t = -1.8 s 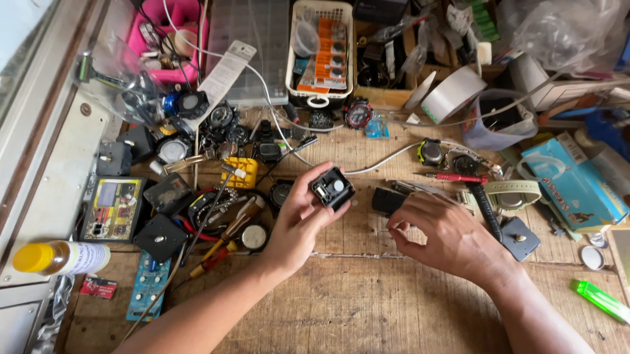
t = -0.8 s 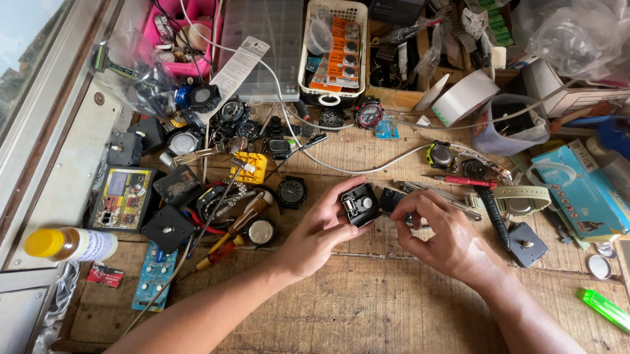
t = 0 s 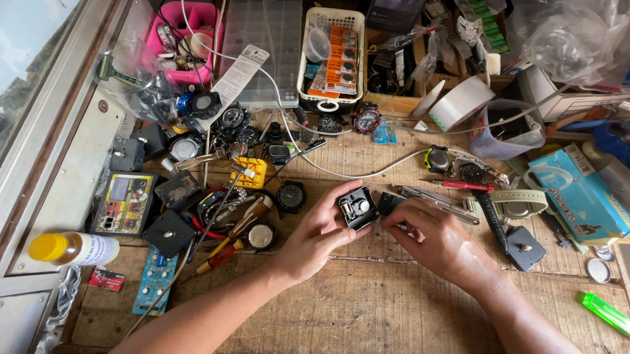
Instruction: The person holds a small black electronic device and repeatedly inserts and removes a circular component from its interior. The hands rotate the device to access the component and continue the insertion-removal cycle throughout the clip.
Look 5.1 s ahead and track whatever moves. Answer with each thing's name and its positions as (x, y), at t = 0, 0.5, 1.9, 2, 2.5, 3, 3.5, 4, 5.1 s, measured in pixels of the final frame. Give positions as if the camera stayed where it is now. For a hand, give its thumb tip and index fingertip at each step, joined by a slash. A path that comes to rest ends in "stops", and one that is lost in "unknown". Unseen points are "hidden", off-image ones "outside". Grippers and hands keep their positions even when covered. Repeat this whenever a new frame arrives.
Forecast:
small black clock movement: (357, 207) (357, 208) (351, 203) (351, 204) (356, 206) (362, 213) (365, 219) stops
left hand: (351, 237)/(362, 185) (354, 236)/(363, 182) (349, 229)/(355, 178) (350, 226)/(356, 179) (352, 230)/(357, 181) (356, 243)/(366, 187) (360, 252)/(375, 188) (361, 259)/(379, 191) (366, 254)/(375, 193)
right hand: (392, 226)/(390, 222) (394, 216)/(392, 209) (386, 236)/(385, 224) (385, 234)/(381, 230) (388, 222)/(381, 210) (384, 226)/(383, 215) (370, 229)/(368, 224) (367, 233)/(370, 228) (367, 234)/(375, 221)

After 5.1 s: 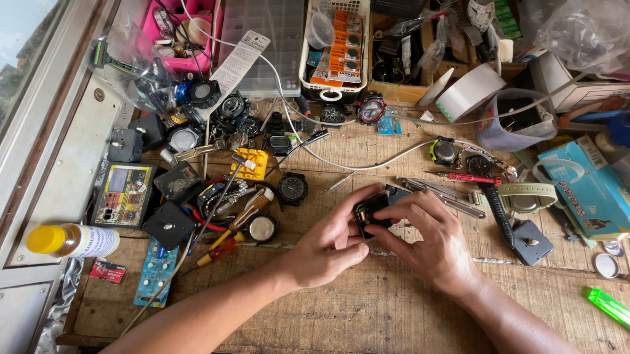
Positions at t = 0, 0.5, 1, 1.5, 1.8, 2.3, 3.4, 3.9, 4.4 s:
small black clock movement: (372, 214) (354, 194) (357, 195) (361, 200) (363, 206) (371, 225) (379, 201) (373, 204) (368, 209)
left hand: (369, 248)/(380, 185) (353, 213)/(351, 164) (360, 219)/(357, 176) (365, 228)/(365, 174) (364, 231)/(367, 170) (371, 251)/(376, 182) (369, 226)/(373, 181) (363, 214)/(373, 184) (358, 213)/(368, 179)
right hand: (371, 227)/(379, 214) (394, 239)/(392, 231) (398, 254)/(393, 247) (400, 241)/(400, 237) (405, 218)/(399, 200) (393, 224)/(389, 214) (391, 221)/(389, 225) (380, 231)/(384, 234) (393, 219)/(385, 208)

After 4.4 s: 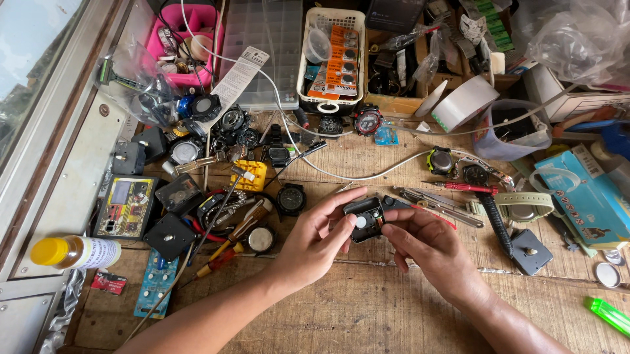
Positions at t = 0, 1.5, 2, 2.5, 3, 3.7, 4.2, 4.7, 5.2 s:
small black clock movement: (365, 218) (361, 213) (341, 190) (337, 186) (343, 193) (346, 195) (359, 210) (363, 214) (363, 215)
small translucent gear: hidden hidden (361, 209) (361, 209) (363, 214) (371, 207) (384, 204) (376, 211) (373, 214)
left hand: (355, 223)/(365, 190) (356, 221)/(365, 186) (337, 201)/(341, 167) (332, 195)/(333, 160) (331, 205)/(335, 172) (337, 208)/(344, 176) (352, 218)/(359, 184) (357, 223)/(365, 187) (358, 224)/(368, 190)
right hand: (391, 229)/(382, 217) (413, 220)/(414, 209) (386, 233)/(388, 223) (374, 237)/(375, 222) (365, 217)/(365, 211) (374, 214)/(375, 210) (394, 209)/(396, 198) (383, 216)/(390, 201) (377, 219)/(380, 208)

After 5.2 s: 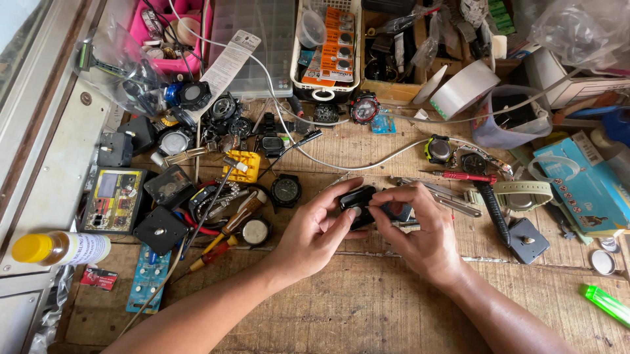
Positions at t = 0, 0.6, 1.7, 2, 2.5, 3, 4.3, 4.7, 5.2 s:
right hand: (373, 210)/(377, 199) (371, 208)/(368, 204) (370, 213)/(369, 207) (372, 213)/(370, 209) (372, 214)/(371, 208) (375, 209)/(373, 200) (378, 220)/(370, 215) (378, 220)/(369, 212) (379, 214)/(370, 208)

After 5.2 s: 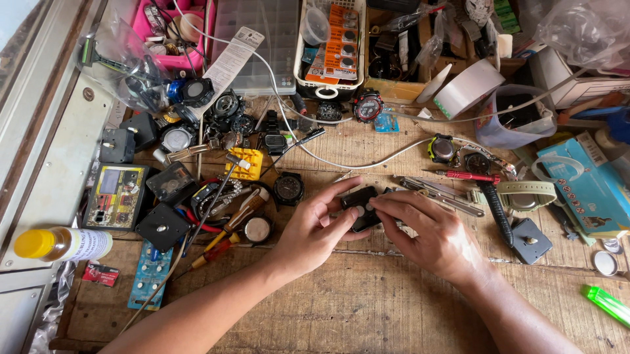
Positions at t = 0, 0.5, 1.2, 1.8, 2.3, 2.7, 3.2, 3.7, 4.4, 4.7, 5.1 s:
small black clock movement: (361, 208) (350, 192) (349, 192) (352, 195) (356, 199) (358, 201) (358, 201) (358, 201) (362, 205) stops
small white gear with shaft: hidden (377, 221) (377, 222) (383, 215) (381, 211) (390, 207) (390, 205) (379, 212) (375, 213) hidden hidden
left hand: (358, 214)/(366, 177) (343, 204)/(350, 169) (345, 201)/(348, 165) (346, 202)/(352, 168) (350, 208)/(356, 174) (353, 210)/(358, 177) (354, 210)/(359, 176) (354, 211)/(359, 176) (359, 216)/(362, 178) (356, 216)/(361, 178) (360, 218)/(366, 183)
right hand: (383, 213)/(373, 207) (391, 234)/(385, 224) (385, 233)/(381, 229) (391, 228)/(388, 216) (392, 221)/(387, 209) (397, 214)/(393, 199) (396, 213)/(392, 198) (392, 215)/(387, 201) (383, 219)/(379, 203) (403, 209)/(393, 202) (377, 219)/(374, 203)

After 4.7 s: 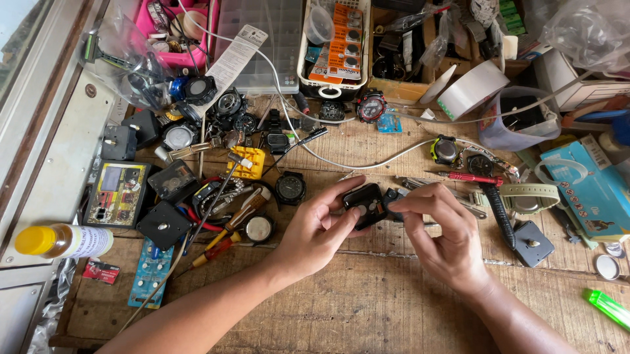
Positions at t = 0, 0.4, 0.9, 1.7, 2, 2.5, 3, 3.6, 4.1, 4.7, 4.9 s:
small black clock movement: (365, 206) (367, 209) (368, 211) (370, 214) (369, 214) (368, 213) (353, 194) (351, 191) (352, 193) (359, 202) (360, 203)
small white gear with shaft: hidden hidden hidden hidden hidden (383, 215) (380, 221) (371, 222) (371, 222) hidden hidden
left hand: (358, 216)/(364, 179) (363, 219)/(369, 184) (366, 222)/(371, 185) (367, 226)/(374, 189) (366, 226)/(373, 189) (365, 225)/(371, 188) (350, 207)/(354, 172) (347, 200)/(349, 168) (350, 201)/(352, 170) (357, 213)/(361, 179) (357, 214)/(361, 179)
right hand: (406, 211)/(396, 203) (380, 220)/(377, 204) (378, 218)/(376, 207) (383, 218)/(385, 211) (382, 221)/(384, 212) (384, 222)/(388, 211) (383, 226)/(387, 212) (371, 229)/(376, 219) (382, 220)/(382, 216) (393, 218)/(394, 211) (397, 216)/(388, 201)

